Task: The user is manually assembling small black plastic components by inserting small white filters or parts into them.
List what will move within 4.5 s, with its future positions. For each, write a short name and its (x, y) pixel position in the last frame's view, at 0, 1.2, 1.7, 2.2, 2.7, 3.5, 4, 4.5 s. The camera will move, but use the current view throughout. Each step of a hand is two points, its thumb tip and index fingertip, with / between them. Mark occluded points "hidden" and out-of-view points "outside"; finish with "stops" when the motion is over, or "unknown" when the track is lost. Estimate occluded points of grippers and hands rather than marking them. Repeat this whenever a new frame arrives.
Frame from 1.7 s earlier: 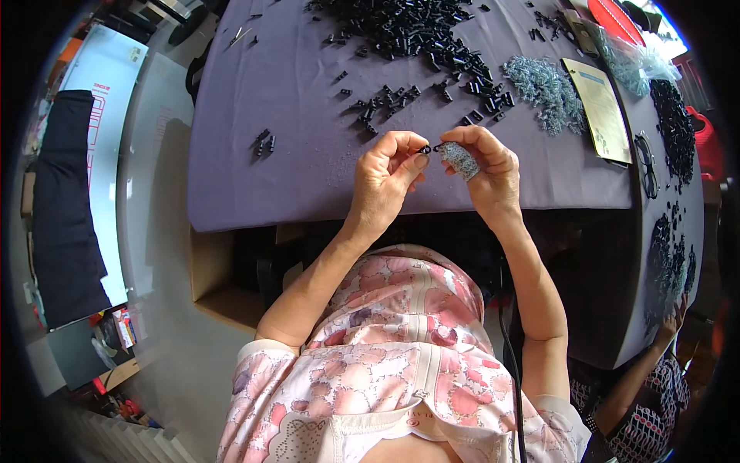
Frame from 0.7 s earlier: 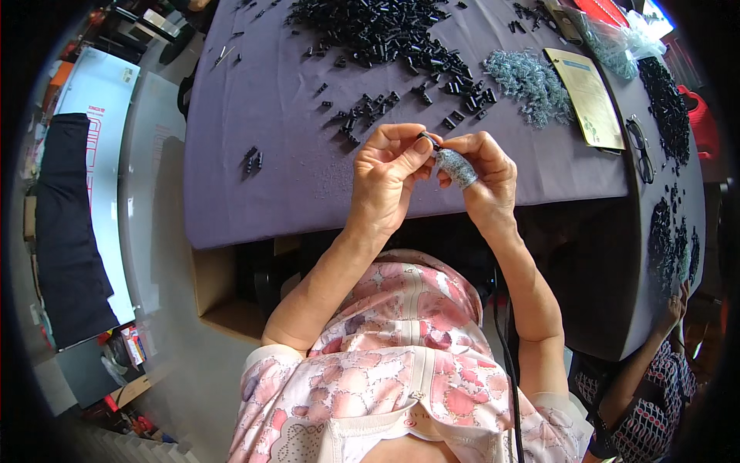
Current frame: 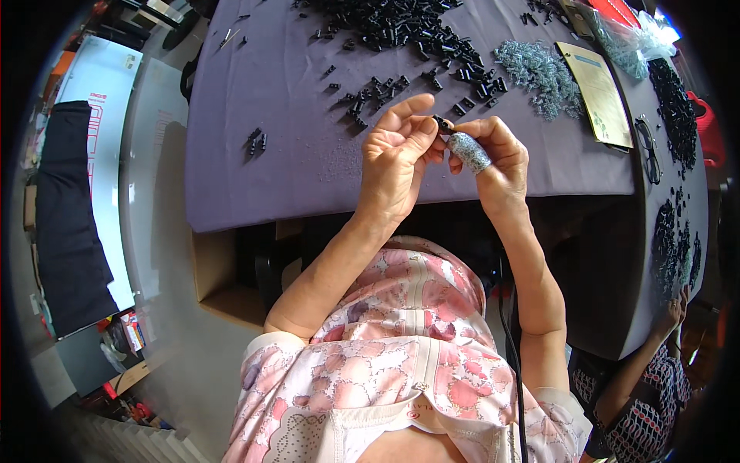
black plastic tube component: (443, 124) (449, 132) (453, 130) (442, 135) (448, 154) (462, 157) (421, 149) hidden
left hand: (429, 120)/(433, 107) (437, 130)/(440, 113) (441, 131)/(445, 112) (432, 133)/(437, 117) (434, 149)/(429, 122) (442, 158)/(434, 125) (408, 145)/(400, 127) (327, 144)/(329, 136)
right hand: (456, 142)/(454, 132) (460, 154)/(463, 140) (465, 158)/(464, 140) (445, 157)/(455, 141) (424, 178)/(430, 142) (440, 175)/(439, 149) (462, 153)/(456, 126) (528, 90)/(521, 79)

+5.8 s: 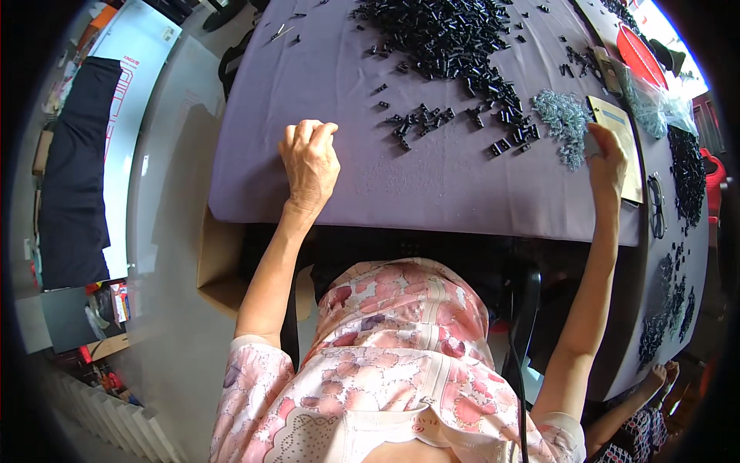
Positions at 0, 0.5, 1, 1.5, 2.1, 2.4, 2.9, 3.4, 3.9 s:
black plastic tube component: hidden hidden (477, 113) (476, 160) (480, 174) (476, 181) (474, 183) (455, 178) (421, 173)
left hand: (332, 135)/(335, 129) (468, 115)/(464, 108) (477, 112)/(475, 105) (480, 166)/(482, 153) (479, 180)/(480, 167) (477, 186)/(482, 173) (472, 189)/(477, 177) (453, 184)/(458, 173) (422, 178)/(424, 166)
right hand: (589, 141)/(588, 125) (539, 183)/(534, 158) (540, 188)/(534, 159) (491, 176)/(490, 154) (502, 197)/(500, 171) (500, 203)/(493, 177) (495, 203)/(493, 179) (470, 206)/(463, 180) (458, 129)/(440, 116)

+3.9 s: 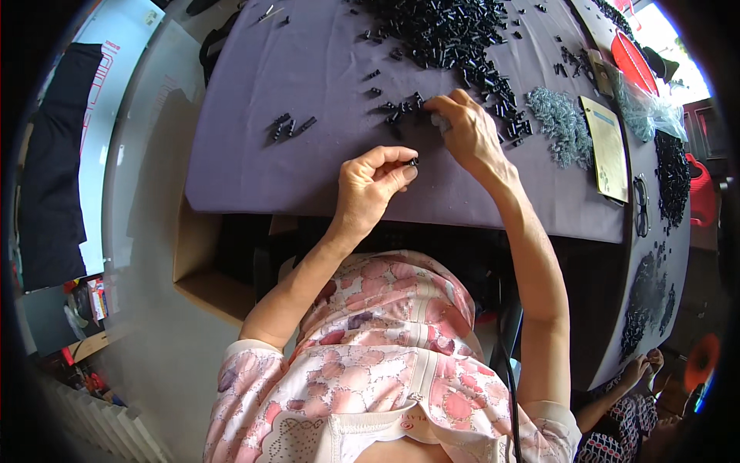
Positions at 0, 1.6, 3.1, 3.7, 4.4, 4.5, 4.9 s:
black plastic tube component: (413, 162) (447, 171) (455, 191) (468, 195) hidden hidden hidden
small black plastic piece: (430, 108) (453, 176) hidden hidden hidden hidden hidden
left hand: (414, 168)/(415, 155) (440, 167)/(449, 157) (450, 181)/(450, 158) (456, 195)/(455, 162) (359, 144)/(360, 134) (351, 141)/(352, 131) (330, 131)/(334, 123)
right hand: (450, 119)/(432, 105) (475, 202)/(465, 177) (440, 206)/(448, 171) (452, 210)/(459, 185) (548, 148)/(546, 136) (544, 143)/(542, 129) (541, 143)/(536, 132)

